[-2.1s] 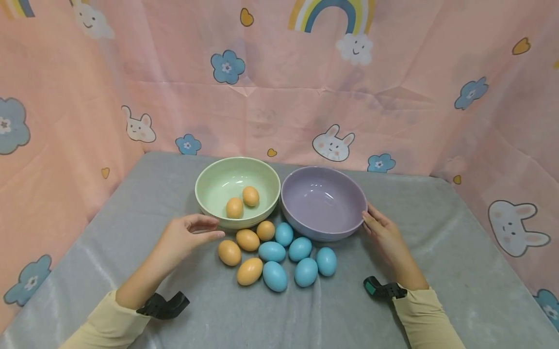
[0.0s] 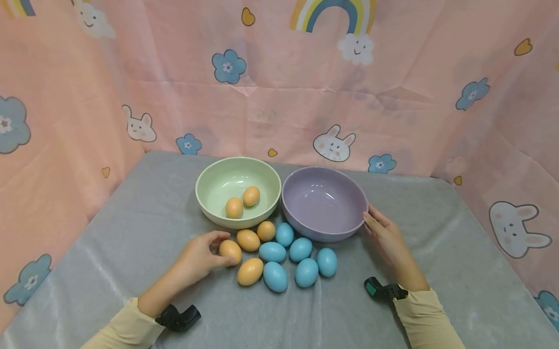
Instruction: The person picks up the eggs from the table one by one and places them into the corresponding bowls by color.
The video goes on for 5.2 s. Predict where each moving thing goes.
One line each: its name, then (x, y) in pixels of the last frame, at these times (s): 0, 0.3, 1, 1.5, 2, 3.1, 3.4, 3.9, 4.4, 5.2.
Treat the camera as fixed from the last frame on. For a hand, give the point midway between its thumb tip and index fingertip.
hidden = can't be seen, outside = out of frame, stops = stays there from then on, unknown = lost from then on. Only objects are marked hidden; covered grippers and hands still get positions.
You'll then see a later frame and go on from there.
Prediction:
orange egg: (230, 252) (230, 252) (230, 250) (235, 262) (225, 283) (223, 281) (224, 280) (227, 236) (234, 194) (243, 170)
left hand: (243, 247) (244, 249) (243, 247) (243, 241) (238, 260) (237, 276) (237, 276) (239, 234) (245, 192) (254, 166)

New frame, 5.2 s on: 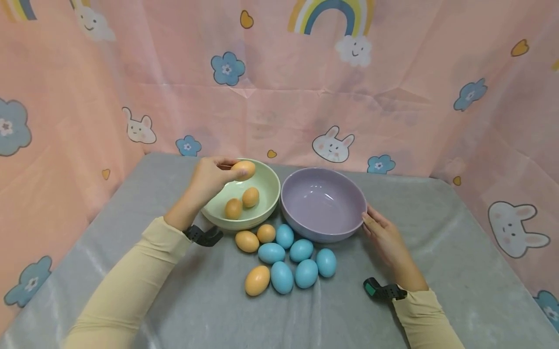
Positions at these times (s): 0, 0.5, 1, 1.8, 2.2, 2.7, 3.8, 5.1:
orange egg: (243, 171) (245, 168) (244, 174) (244, 182) (242, 185) (242, 187) (239, 191) (239, 191)
left hand: (253, 167) (256, 164) (254, 170) (254, 180) (253, 182) (252, 184) (256, 192) (262, 255)

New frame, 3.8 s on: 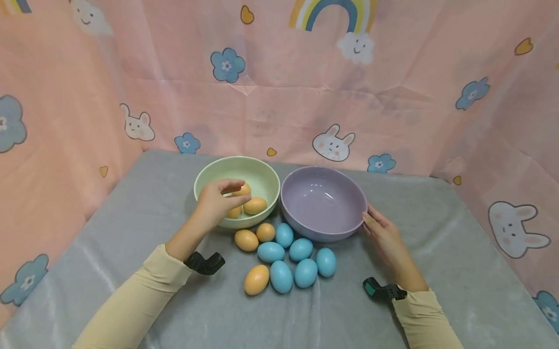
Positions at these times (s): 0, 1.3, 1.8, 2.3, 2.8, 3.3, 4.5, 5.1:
orange egg: (257, 280) (257, 280) (257, 280) (257, 280) (257, 279) (256, 279) (255, 202) (257, 179)
left hand: (256, 190) (261, 255) (264, 264) (267, 270) (270, 275) (269, 274) (266, 199) (267, 175)

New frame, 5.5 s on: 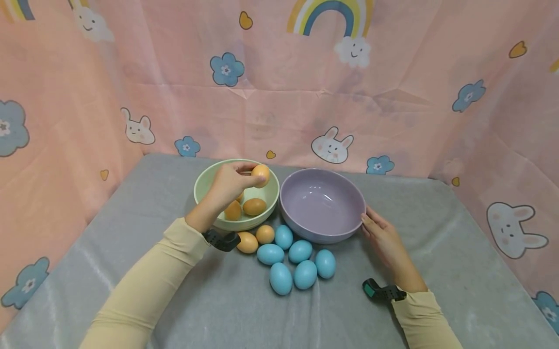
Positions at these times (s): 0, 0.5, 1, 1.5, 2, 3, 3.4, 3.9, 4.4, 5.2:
orange egg: (260, 175) (260, 174) (261, 180) (259, 184) (258, 186) (259, 195) (259, 196) (251, 188) stops
left hand: (271, 171) (270, 169) (272, 176) (270, 180) (268, 184) (271, 193) (270, 192) (270, 190) (260, 213) (249, 237)

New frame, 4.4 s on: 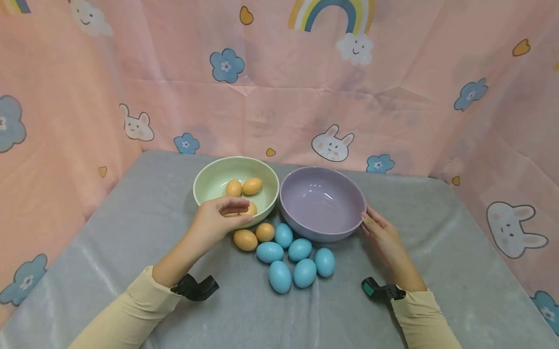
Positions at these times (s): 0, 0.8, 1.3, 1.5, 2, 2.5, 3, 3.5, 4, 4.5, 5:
left hand: (260, 211) (249, 236) (247, 239) (246, 240) (247, 241) (249, 241) (249, 242) (251, 246) (254, 248) (253, 244) (252, 234)

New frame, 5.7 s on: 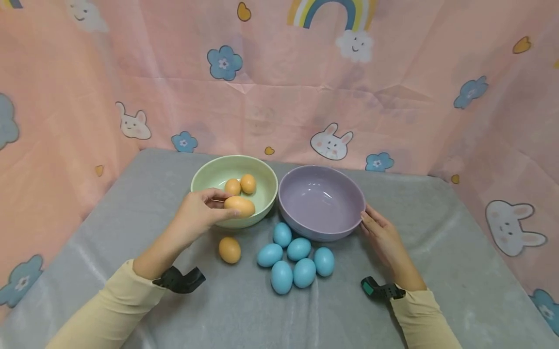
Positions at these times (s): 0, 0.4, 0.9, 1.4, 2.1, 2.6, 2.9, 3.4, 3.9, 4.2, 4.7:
orange egg: (238, 207) (236, 188) (245, 173) (250, 164) (251, 169) (250, 179) (246, 182) (245, 184) (246, 190) stops
left hand: (246, 204) (244, 186) (253, 171) (258, 163) (259, 168) (257, 178) (254, 180) (254, 182) (255, 188) stops

